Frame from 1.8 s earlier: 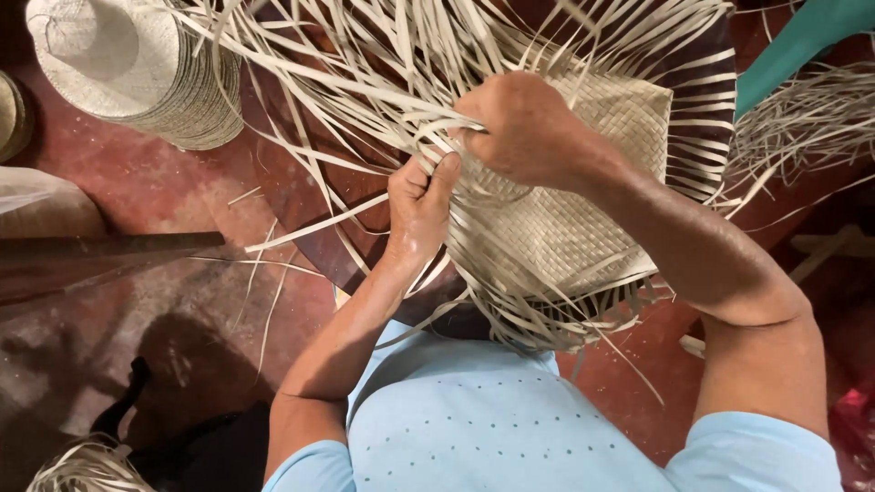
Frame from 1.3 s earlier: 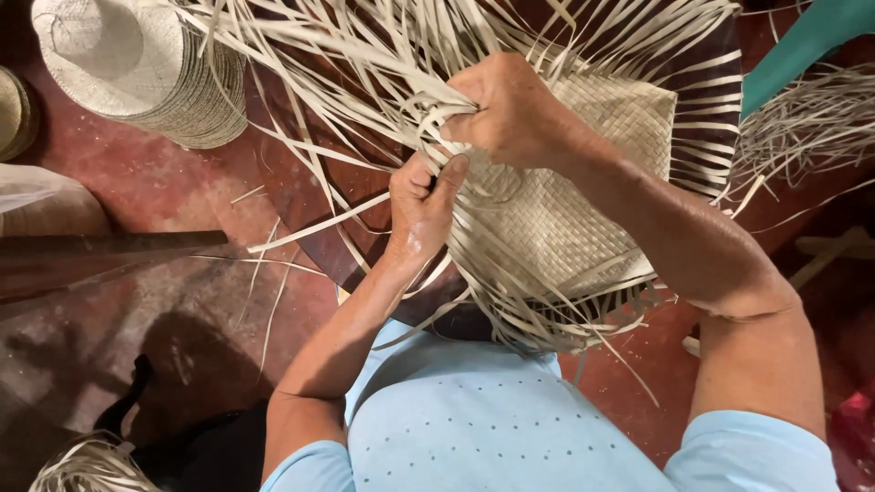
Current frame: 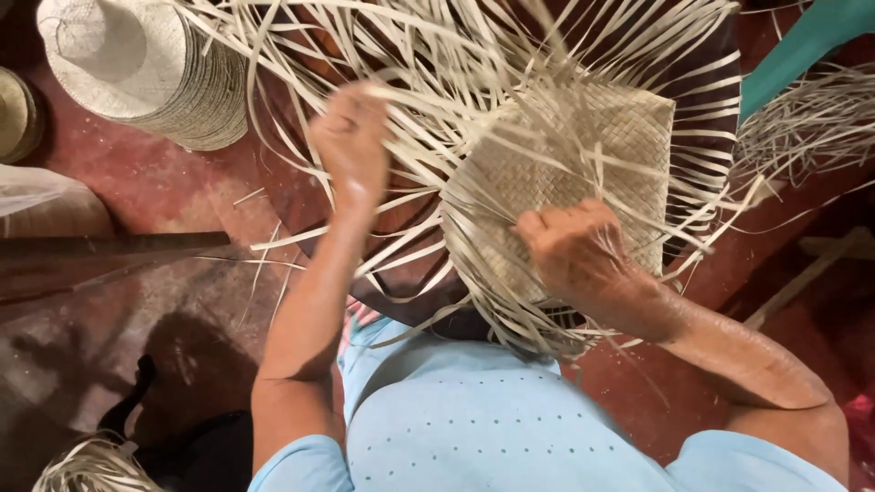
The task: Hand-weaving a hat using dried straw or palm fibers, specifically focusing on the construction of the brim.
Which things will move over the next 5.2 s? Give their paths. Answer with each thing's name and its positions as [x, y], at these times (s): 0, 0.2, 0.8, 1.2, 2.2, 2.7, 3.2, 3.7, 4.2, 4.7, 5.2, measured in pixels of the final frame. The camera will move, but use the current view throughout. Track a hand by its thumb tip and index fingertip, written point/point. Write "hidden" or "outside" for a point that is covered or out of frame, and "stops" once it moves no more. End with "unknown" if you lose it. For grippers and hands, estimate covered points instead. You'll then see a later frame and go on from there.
left hand: [371, 110]/[388, 136] [306, 68]/[312, 77] [464, 152]/[459, 152] [464, 158]/[451, 153] [420, 154]/[439, 174] [402, 185]/[414, 150] unknown
right hand: [504, 239]/[535, 247] [498, 239]/[534, 249] [518, 234]/[534, 241] [471, 165]/[466, 168] [466, 160]/[455, 158] [466, 157]/[456, 157] [482, 158]/[478, 164] [477, 192]/[483, 204] [465, 187]/[472, 200] [464, 191]/[476, 209] [451, 168]/[448, 183]

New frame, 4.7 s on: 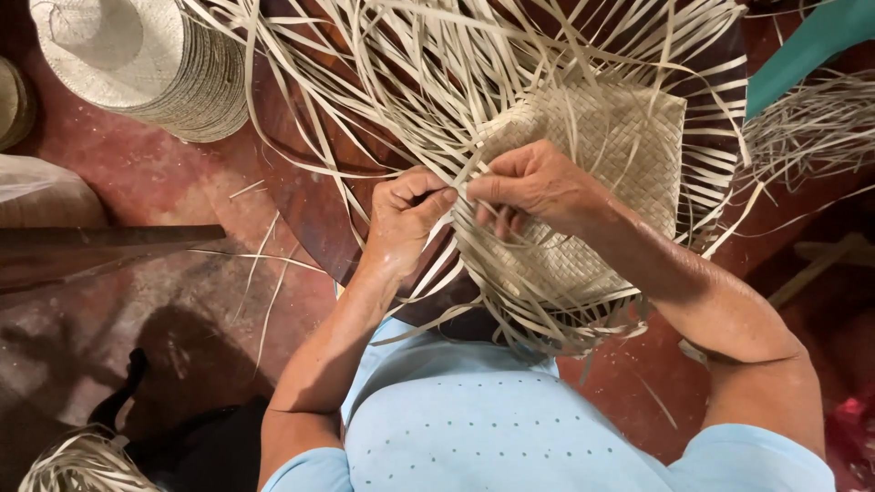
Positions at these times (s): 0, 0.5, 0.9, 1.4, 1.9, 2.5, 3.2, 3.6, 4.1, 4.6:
left hand: [464, 193]/[460, 199] [460, 190]/[458, 187] [465, 183]/[462, 174] [448, 175]/[451, 167] [451, 180]/[452, 203] [458, 178]/[463, 188] [464, 172]/[466, 168] [469, 173]/[469, 190] [462, 171]/[471, 176] [474, 171]/[474, 176]
right hand: [472, 189]/[483, 207] [459, 165]/[456, 180] [442, 170]/[450, 187] [436, 151]/[471, 171] [462, 162]/[487, 181] [472, 181]/[466, 190] [482, 170]/[465, 183] [451, 144]/[423, 137] [451, 149]/[478, 177] [473, 193]/[486, 200]

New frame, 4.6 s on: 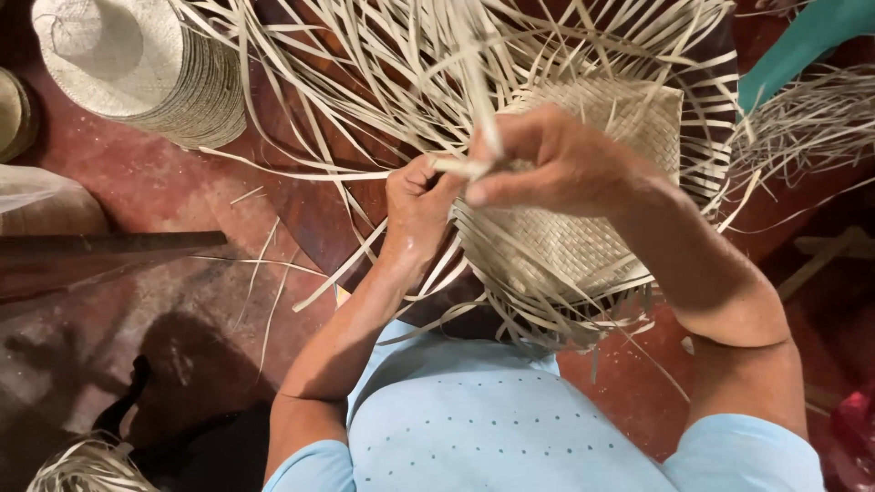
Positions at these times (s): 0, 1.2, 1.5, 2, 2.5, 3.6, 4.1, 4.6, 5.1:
left hand: [471, 169]/[470, 174] [467, 171]/[480, 176] [462, 160]/[461, 182] [469, 165]/[473, 179] [475, 161]/[483, 169] [470, 154]/[471, 183] [473, 154]/[472, 179] [470, 146]/[488, 153] [481, 149]/[484, 157]
right hand: [470, 190]/[482, 197] [475, 152]/[504, 174] [458, 139]/[492, 154] [442, 129]/[459, 141] [486, 196]/[522, 195] [464, 130]/[477, 144] [453, 123]/[486, 133] [505, 176]/[502, 177] [624, 163]/[675, 84]

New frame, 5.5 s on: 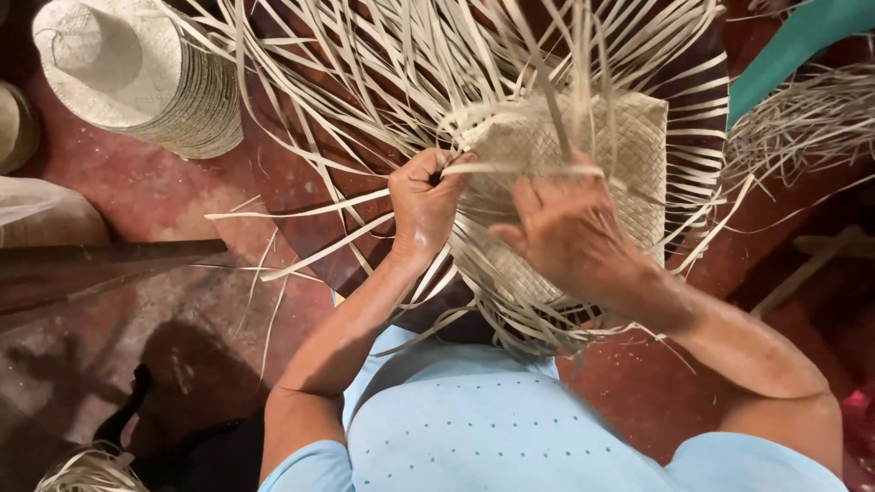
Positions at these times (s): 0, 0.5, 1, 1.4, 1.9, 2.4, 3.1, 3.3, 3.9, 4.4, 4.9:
partly woven straw hat with loose strands: [559, 195] [562, 194] [561, 194] [563, 195] [565, 197] [564, 192] [561, 194] [564, 192] [573, 186] [571, 131] [556, 162]
left hand: [470, 157]/[471, 168] [325, 65]/[331, 82] [444, 171]/[449, 189] [476, 159]/[460, 146] [468, 161]/[450, 159] [473, 147]/[468, 141] [430, 183]/[415, 174] [459, 178]/[455, 177] [486, 195]/[487, 184] [483, 208]/[480, 177] [482, 178]/[468, 179]
right hand: [489, 227]/[507, 191] [546, 242]/[545, 248] [536, 249]/[542, 258] [521, 253]/[538, 253] [467, 137]/[468, 164] [421, 207]/[431, 213] [477, 206]/[501, 222] [498, 261]/[527, 242] [496, 336]/[516, 287] [519, 285]/[545, 233] [491, 332]/[492, 309]

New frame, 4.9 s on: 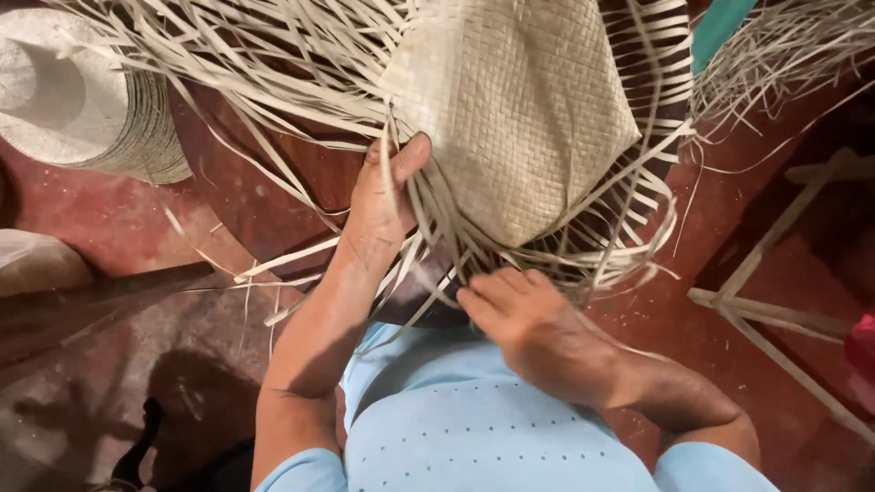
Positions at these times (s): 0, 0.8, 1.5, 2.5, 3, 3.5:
partly woven straw hat with loose strands: [506, 112] [523, 86] [535, 101] [533, 97] [534, 103] [505, 105]
left hand: [432, 143]/[418, 147] [480, 176]/[472, 134] [454, 162]/[453, 137] [443, 138]/[440, 114] [438, 135]/[439, 125] [415, 141]/[403, 130]
right hand: [467, 307]/[463, 283] [500, 204]/[514, 178] [477, 177]/[489, 156] [460, 179]/[476, 140] [503, 210]/[518, 196] [515, 216]/[540, 188]

